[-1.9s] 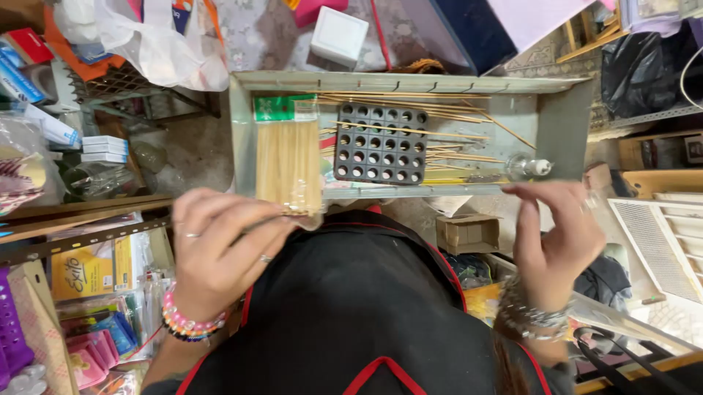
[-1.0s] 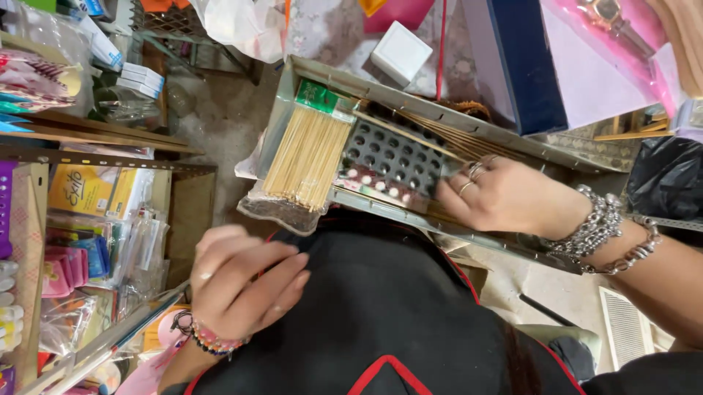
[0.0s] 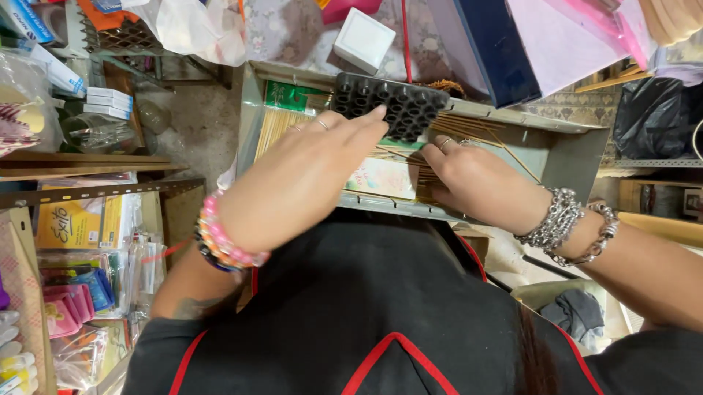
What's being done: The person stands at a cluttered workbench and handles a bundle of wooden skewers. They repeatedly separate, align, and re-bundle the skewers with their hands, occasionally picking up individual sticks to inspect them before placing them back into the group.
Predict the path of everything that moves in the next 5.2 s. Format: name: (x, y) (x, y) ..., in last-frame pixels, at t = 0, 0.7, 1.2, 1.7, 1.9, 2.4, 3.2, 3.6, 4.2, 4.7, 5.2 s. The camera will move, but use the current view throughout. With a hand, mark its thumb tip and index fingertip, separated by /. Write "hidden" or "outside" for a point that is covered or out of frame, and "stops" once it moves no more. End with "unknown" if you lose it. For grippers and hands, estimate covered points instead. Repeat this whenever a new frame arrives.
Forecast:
plastic packet of skewers: (283, 123) (284, 148) stops
bundle of wooden skewers: (406, 157) (383, 159) (480, 153) (506, 167) (503, 178) (494, 168) (513, 149) (502, 151) (503, 155) (510, 161) (549, 154)
left hand: (315, 166)/(384, 129) (263, 205)/(301, 194) (329, 238)/(349, 225) (481, 187)/(478, 167) (488, 186)/(484, 167) (481, 159)/(480, 150) (492, 152)/(492, 151) (472, 151)/(477, 152) (478, 150)/(490, 150) (518, 176)/(525, 158) (557, 156)/(565, 151)
right hand: (436, 188)/(436, 169) (444, 174)/(443, 183) (485, 179)/(486, 172) (461, 190)/(461, 203) (452, 190)/(457, 208) (453, 183)/(456, 196) (474, 149)/(479, 177) (462, 156)/(469, 176) (468, 154)/(467, 159) (468, 162)/(482, 184) (487, 163)/(482, 189)

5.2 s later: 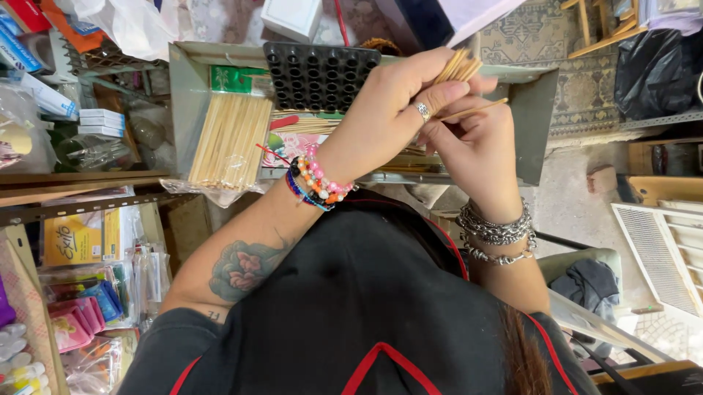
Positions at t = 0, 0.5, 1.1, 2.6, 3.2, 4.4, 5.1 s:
bundle of wooden skewers: (450, 79) outside outside (590, 218) (517, 250) (500, 285) (523, 316)
left hand: (467, 84)/(484, 81) (563, 180)/(544, 195) (644, 270)/(696, 213) (565, 232)/(543, 250) (508, 244)/(472, 264) (474, 294)/(474, 299) (492, 215)/(510, 267)
right hand: (422, 112)/(421, 141) (691, 156)/(664, 157) (688, 239)/(685, 239) outside (511, 259)/(511, 231) (500, 270)/(500, 269) (512, 294)/(499, 283)

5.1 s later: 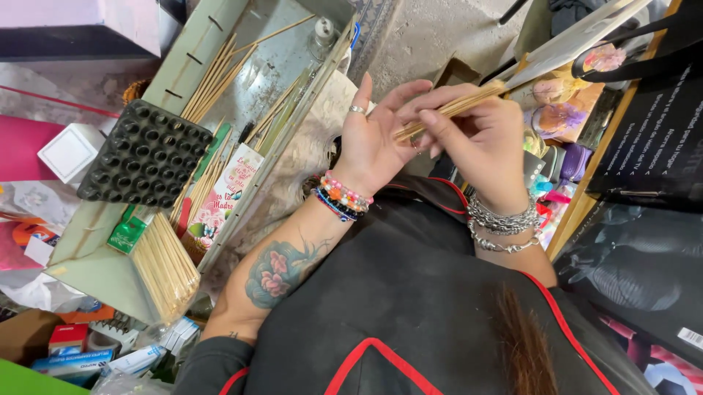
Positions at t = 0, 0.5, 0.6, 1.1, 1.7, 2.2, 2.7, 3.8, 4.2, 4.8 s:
bundle of wooden skewers: (450, 110) (447, 106) (454, 102) (472, 105) (494, 95) (475, 98) (462, 101) (260, 108) (202, 153) (190, 120)
pair of wooden skewers: hidden hidden hidden hidden hidden hidden hidden (239, 115) (163, 201) (83, 377)
left hand: (369, 75)/(429, 87) (369, 74)/(429, 87) (365, 70)/(423, 87) (413, 94)/(428, 132) (417, 132)/(415, 129) (445, 149)/(443, 180) (449, 146)/(456, 185) (261, 181)/(257, 175) (200, 259)/(202, 245) outside
right hand: (420, 109)/(409, 114) (417, 112)/(418, 108) (424, 107)/(425, 103) (427, 118)/(427, 83) (455, 112)/(465, 89) (440, 123)/(441, 113) (428, 126)/(428, 116) (253, 145)/(245, 136) (201, 177)/(193, 180) (190, 135)/(181, 138)

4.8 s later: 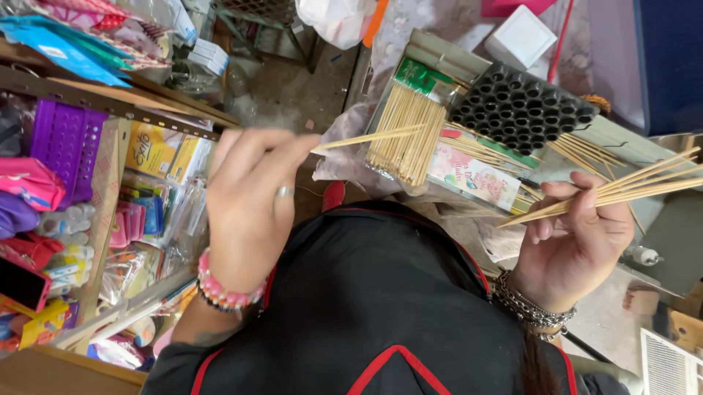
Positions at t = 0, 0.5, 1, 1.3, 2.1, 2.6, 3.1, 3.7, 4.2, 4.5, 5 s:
bundle of wooden skewers: (604, 194) (588, 208) (544, 207) (480, 211) (392, 243) (391, 249) (361, 285) (344, 305) (354, 322) (360, 303) (356, 307)
pair of wooden skewers: (368, 138) (331, 184) (384, 131) (392, 118) (455, 189) (450, 201) (377, 224) (370, 230) (371, 237) (377, 228) (382, 228)
left hand: (276, 152)/(315, 140) (242, 206)/(288, 169) (338, 128)/(336, 127) (352, 142)/(351, 150) (377, 187)/(390, 186) (378, 199)/(382, 193) (366, 183)/(389, 170) (371, 177)/(383, 171) (373, 168)/(391, 153) (372, 171)/(391, 161) (369, 169)/(398, 160)
right hand: (586, 191)/(574, 176) (564, 203)/(550, 187) (533, 216)/(502, 220) (477, 222)/(471, 208) (418, 219)/(412, 183) (430, 222)/(437, 197) (380, 244)/(374, 213) (365, 261)/(364, 232) (366, 279)/(368, 240) (372, 235)/(374, 226) (380, 241)/(383, 231)

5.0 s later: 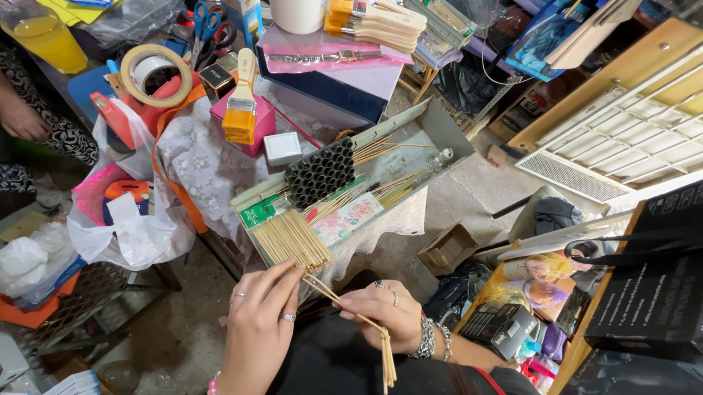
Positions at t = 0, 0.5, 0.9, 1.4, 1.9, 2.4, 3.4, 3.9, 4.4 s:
bundle of wooden skewers: (388, 358) (379, 366) (361, 368) (336, 341) (357, 359) (332, 334) (408, 196) (384, 211) (367, 241)
pair of wooden skewers: (342, 303) (338, 309) (333, 306) (328, 310) (313, 294) hidden hidden hidden hidden
left hand: (296, 288)/(303, 264) (291, 285)/(298, 267) (283, 290)/(302, 266) (305, 290)/(310, 271) (292, 282)/(302, 271) (306, 292)/(303, 275) (407, 301)/(380, 292) (347, 271)/(319, 252) (371, 248)/(372, 240)
right hand: (350, 310)/(344, 303) (345, 320)/(340, 311) (336, 322)/(331, 307) (325, 306)/(313, 290) (323, 314)/(322, 302) (315, 301)/(308, 285) (395, 206)/(384, 231) (383, 224)/(384, 253) (374, 269)/(388, 306)

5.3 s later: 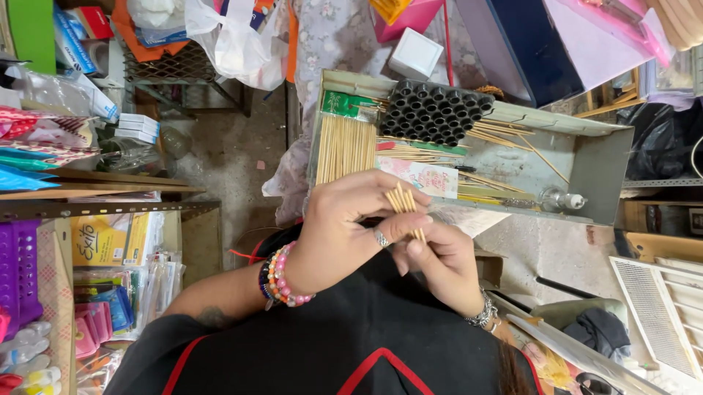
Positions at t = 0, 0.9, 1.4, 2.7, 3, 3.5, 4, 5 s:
bundle of wooden skewers: (409, 216) (419, 197) (472, 178) (391, 207) (381, 220) (409, 201) (410, 201) (396, 198)
single wooden skewer: hidden (384, 214) (310, 236) hidden hidden hidden hidden hidden
single wooden skewer: hidden hidden hidden (377, 207) (346, 230) (246, 243) (306, 202) hidden
left hand: (422, 217)/(418, 224) (385, 211)/(381, 201) (285, 256)/(301, 232) (320, 243)/(334, 211) (348, 226)/(345, 226) (281, 248)/(305, 209) (283, 231)/(294, 245) (332, 188)/(335, 190)
right hand: (413, 242)/(401, 261) (416, 226)/(416, 230) (461, 211)/(446, 205) (397, 231)/(385, 239) (389, 245)/(374, 243) (409, 227)/(394, 227) (409, 228)/(394, 226) (399, 219)/(384, 219)

